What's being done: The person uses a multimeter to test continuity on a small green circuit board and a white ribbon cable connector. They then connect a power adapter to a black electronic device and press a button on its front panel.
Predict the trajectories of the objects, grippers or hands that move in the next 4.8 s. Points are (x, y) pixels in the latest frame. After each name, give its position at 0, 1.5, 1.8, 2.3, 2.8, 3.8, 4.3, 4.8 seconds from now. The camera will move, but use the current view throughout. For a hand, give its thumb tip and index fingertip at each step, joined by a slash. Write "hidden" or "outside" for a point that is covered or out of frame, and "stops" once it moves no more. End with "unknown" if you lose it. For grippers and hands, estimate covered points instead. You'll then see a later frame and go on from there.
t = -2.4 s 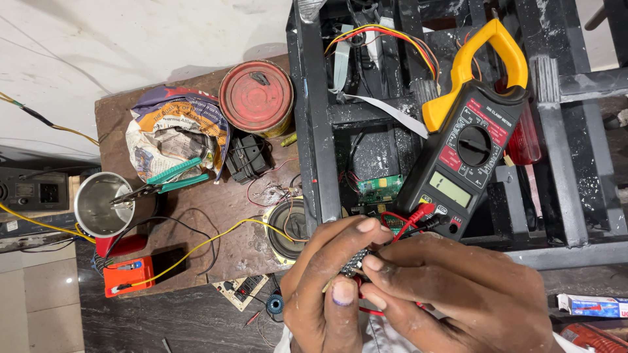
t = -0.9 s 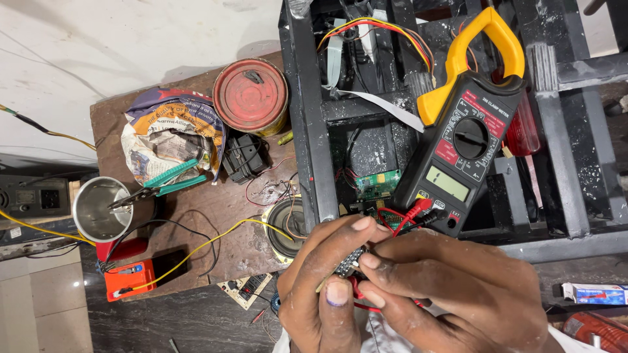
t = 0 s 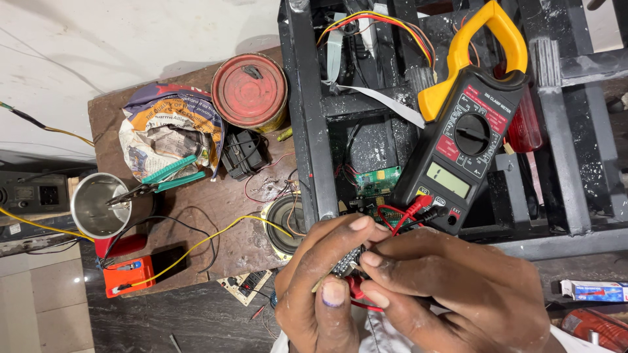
black multimeter probe: hidden (427, 297) (428, 296) (430, 300) (432, 302) (440, 290) (451, 287) (465, 309)
left hand: (330, 283)/(362, 221) (334, 282)/(365, 221) (333, 284)/(364, 223) (332, 288)/(366, 223) (336, 289)/(369, 223) (342, 284)/(369, 228) (343, 285)/(373, 227) (351, 280)/(370, 222)
right hand: (371, 287)/(383, 272) (373, 285)/(388, 271) (376, 284)/(388, 270) (383, 285)/(392, 271) (382, 285)/(395, 267) (381, 278)/(394, 259) (383, 278)/(393, 261) (455, 265)/(426, 250)

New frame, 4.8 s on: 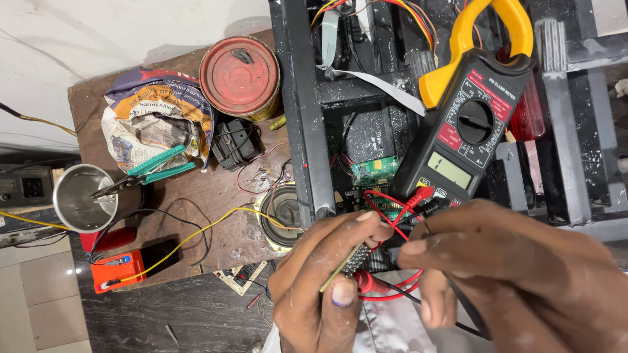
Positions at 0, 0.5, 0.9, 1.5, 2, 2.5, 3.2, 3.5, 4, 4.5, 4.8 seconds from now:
small green circuit board: (351, 262) (346, 262) (341, 259) (346, 261) (351, 267) (355, 269) stops
black multimeter probe: (465, 302) (448, 297) (491, 274) (488, 316) (510, 304) (517, 307) (517, 314) (517, 315) (518, 319) stops
left hand: (348, 277)/(367, 211) (335, 282)/(366, 216) (326, 281)/(362, 214) (335, 284)/(366, 214) (343, 288)/(369, 218) (352, 291)/(376, 221) (358, 288)/(377, 221) (359, 292)/(377, 220) stops
right hand: (455, 256)/(425, 241) (463, 267)/(443, 220) (439, 218)/(485, 175) (412, 279)/(425, 254) (414, 268)/(433, 265) (415, 269)/(436, 267) (416, 281)/(436, 276) (416, 286)/(434, 276) (415, 287)/(436, 281) (411, 294)/(435, 282) (409, 294)/(433, 290)

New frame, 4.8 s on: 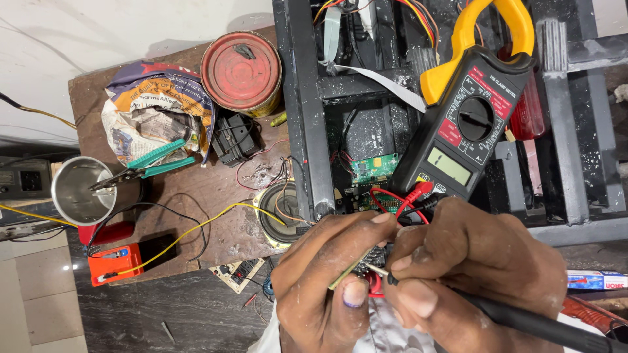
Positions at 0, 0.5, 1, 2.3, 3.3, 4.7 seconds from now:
small green circuit board: (358, 263) (359, 262) (358, 263) (339, 247) (142, 190) (178, 179)
black multimeter probe: (510, 316) (508, 313) (506, 314) (534, 288) (470, 229) (502, 131)
red multimeter probe: (375, 284) (375, 284) (375, 284) (375, 284) (401, 161) (417, 67)
left hand: (362, 283)/(377, 219) (358, 278)/(378, 218) (357, 282)/(377, 219) (330, 264)/(356, 210) (146, 167)/(130, 156) (248, 106)/(242, 96)
right hand: (408, 287)/(432, 284) (409, 283)/(434, 280) (411, 293)/(430, 288) (443, 250)/(447, 251) (393, 186)/(385, 184) (416, 89)/(398, 91)

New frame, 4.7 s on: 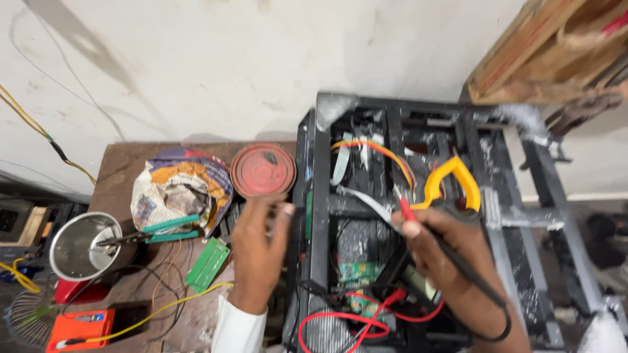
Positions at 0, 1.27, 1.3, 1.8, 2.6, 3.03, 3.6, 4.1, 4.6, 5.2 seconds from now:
black multimeter probe: (461, 265) (456, 280) (455, 282) (456, 285) (481, 294) (453, 302) (431, 316) (448, 332) (470, 304) (460, 314)
red multimeter probe: (409, 216) (422, 229) (420, 228) (419, 235) (458, 235) (450, 243) (420, 273) (422, 287) (449, 272) (429, 272)
white ribbon cable with black connectors: (368, 201) (394, 215) (392, 219) (398, 229) (402, 201) (407, 188) (411, 188) (331, 76) (439, 205) (411, 236)
left hand: (284, 213)/(279, 204) (378, 207)/(378, 208) (378, 209)/(379, 212) (389, 216)/(395, 210) (369, 166)/(368, 156) (369, 144)/(373, 128) (373, 99)/(373, 104) outside (436, 207)/(436, 188) (408, 237)/(407, 224)
right hand: (408, 227)/(395, 225) (414, 240)/(405, 209) (413, 240)/(405, 208) (413, 237)/(396, 220) (449, 241)/(439, 218) (438, 250)/(447, 228) (407, 275)/(413, 255) (418, 292)/(417, 271) (440, 280)/(433, 252) (422, 279)/(413, 260)

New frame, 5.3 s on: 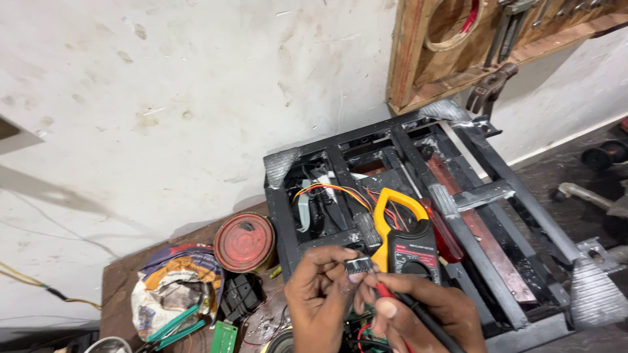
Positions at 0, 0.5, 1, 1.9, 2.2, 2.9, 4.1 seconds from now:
black multimeter probe: (428, 322) (422, 319) (437, 323) (435, 329) (435, 330) (440, 336) (437, 347)
red multimeter probe: (385, 293) (375, 290) (390, 318) (388, 321) (389, 322) (386, 332) (380, 313)
white ribbon cable with black connectors: (358, 270) (348, 267) (351, 269) (348, 269) (357, 267) (354, 275) (357, 283)
left hand: (354, 268)/(349, 253) (346, 269)/(344, 254) (342, 271)/(349, 257) (337, 263)/(341, 262) (344, 271)/(346, 261) (336, 280)/(348, 257) (337, 280)/(344, 270)
right hand: (385, 303)/(377, 286) (375, 295)/(364, 277) (383, 291)/(367, 284) (380, 295)/(364, 280) (378, 295)/(363, 281) (378, 303)/(363, 308) (382, 316)/(374, 306)

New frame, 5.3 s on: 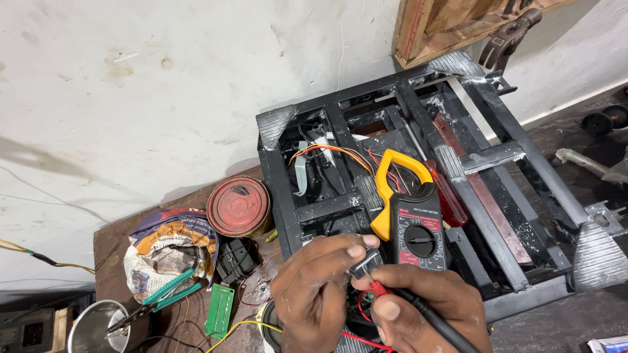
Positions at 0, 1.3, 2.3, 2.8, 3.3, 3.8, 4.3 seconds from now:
black multimeter probe: (440, 324) (434, 328) (461, 296) (525, 258) (475, 223) (447, 199) (415, 206)
red multimeter probe: (379, 290) (375, 295) (412, 248) (465, 214) (418, 209) (396, 158) (370, 179)
white ribbon cable with black connectors: (365, 265) (363, 271) (374, 266) (403, 252) (338, 163) (283, 121) (291, 149)
left hand: (342, 259)/(351, 249) (349, 268)/(351, 253) (367, 261)/(368, 257) (385, 296)/(375, 302) (315, 204)/(325, 199) (300, 153)/(310, 141) (289, 164)/(301, 148)
right hand: (388, 300)/(374, 280) (382, 305)/(368, 289) (391, 254)/(385, 245) (449, 199)/(439, 196) (401, 187)/(399, 211) (378, 165)/(361, 140) (347, 192)/(343, 181)

